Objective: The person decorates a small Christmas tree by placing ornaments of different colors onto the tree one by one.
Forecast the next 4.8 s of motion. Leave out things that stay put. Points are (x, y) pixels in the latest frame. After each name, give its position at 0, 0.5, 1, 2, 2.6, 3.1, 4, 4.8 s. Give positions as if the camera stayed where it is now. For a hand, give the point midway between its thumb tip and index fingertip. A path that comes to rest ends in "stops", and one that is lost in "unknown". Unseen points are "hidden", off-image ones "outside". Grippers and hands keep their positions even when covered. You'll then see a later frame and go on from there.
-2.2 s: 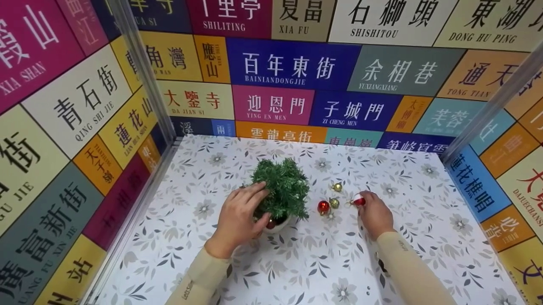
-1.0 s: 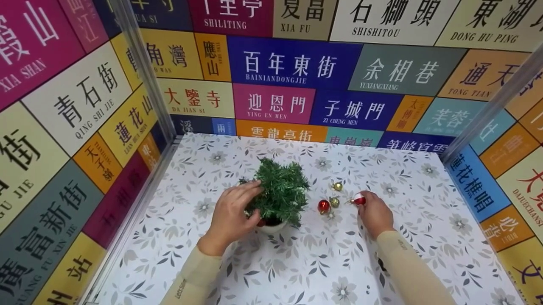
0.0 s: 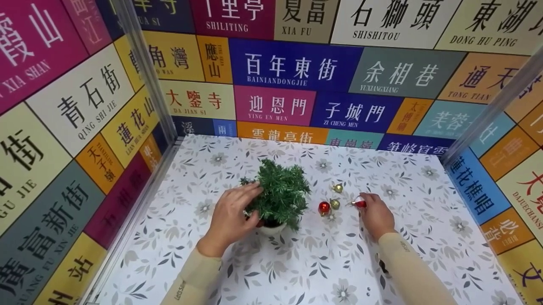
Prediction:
red and white ball ornament: (360, 202) (362, 197) (348, 196) (316, 215) (307, 220) (302, 221) (297, 229) (281, 235)
left hand: (264, 194) (264, 195) (265, 195) (265, 195) (265, 197) (272, 200) (281, 215) (283, 219)
right hand: (365, 196) (367, 192) (352, 193) (323, 212) (313, 218) (309, 218) (305, 225) (299, 228)

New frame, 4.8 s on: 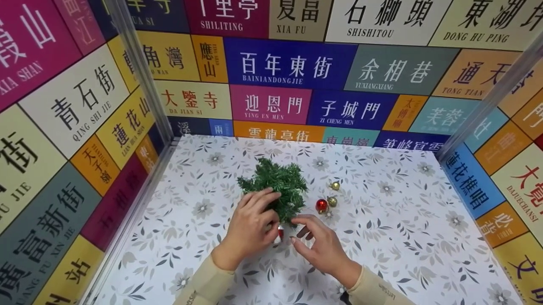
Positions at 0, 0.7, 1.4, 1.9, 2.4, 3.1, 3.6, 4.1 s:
left hand: (280, 217) (284, 217) (277, 214) (279, 210) stops
right hand: (297, 225) (287, 222) (291, 221) (292, 216) (294, 211) stops

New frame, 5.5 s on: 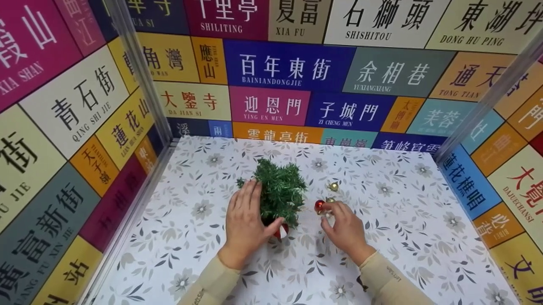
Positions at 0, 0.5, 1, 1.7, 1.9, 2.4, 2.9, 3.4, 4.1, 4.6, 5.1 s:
right hand: (328, 208) (343, 202) (337, 198) (334, 199) (335, 199) (335, 199) (335, 199) stops

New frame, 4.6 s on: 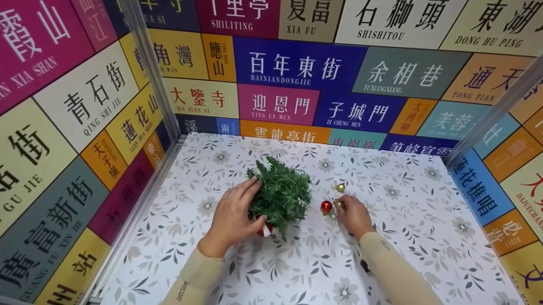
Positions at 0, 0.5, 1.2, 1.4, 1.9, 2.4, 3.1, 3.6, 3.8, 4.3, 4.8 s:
small gold ball ornament: (338, 204) (341, 205) (327, 212) (319, 215) (304, 220) (295, 223) (290, 225) (292, 229) (292, 231) hidden hidden
left hand: (268, 194) (269, 195) (269, 195) (269, 195) (271, 196) (277, 204) (285, 214) (278, 216) (279, 218) stops
right hand: (343, 200) (346, 202) (333, 209) (325, 212) (310, 218) (302, 221) (297, 223) (298, 223) (297, 227) (292, 224) (287, 224)

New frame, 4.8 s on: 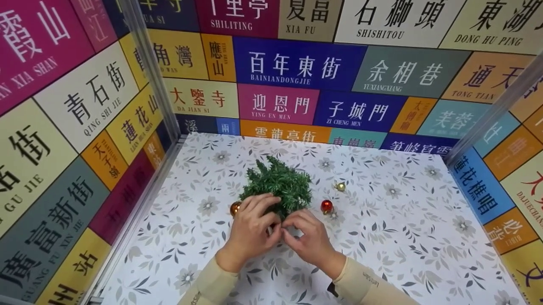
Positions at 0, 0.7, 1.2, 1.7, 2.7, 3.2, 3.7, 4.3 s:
left hand: (282, 218) (278, 212) (279, 208) (277, 209) (281, 213) (277, 202) stops
right hand: (287, 223) (291, 216) (292, 212) (291, 216) (293, 218) (314, 209) (340, 201) (334, 199)

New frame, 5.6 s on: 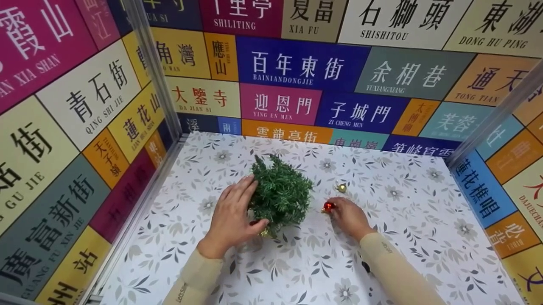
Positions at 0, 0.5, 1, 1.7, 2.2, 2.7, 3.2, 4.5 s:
shiny red ball ornament: (329, 206) (329, 206) (329, 206) (330, 207) (330, 207) (331, 206) (326, 208) (303, 215)
right hand: (335, 202) (334, 204) (334, 202) (335, 203) (335, 204) (335, 203) (332, 204) (311, 211)

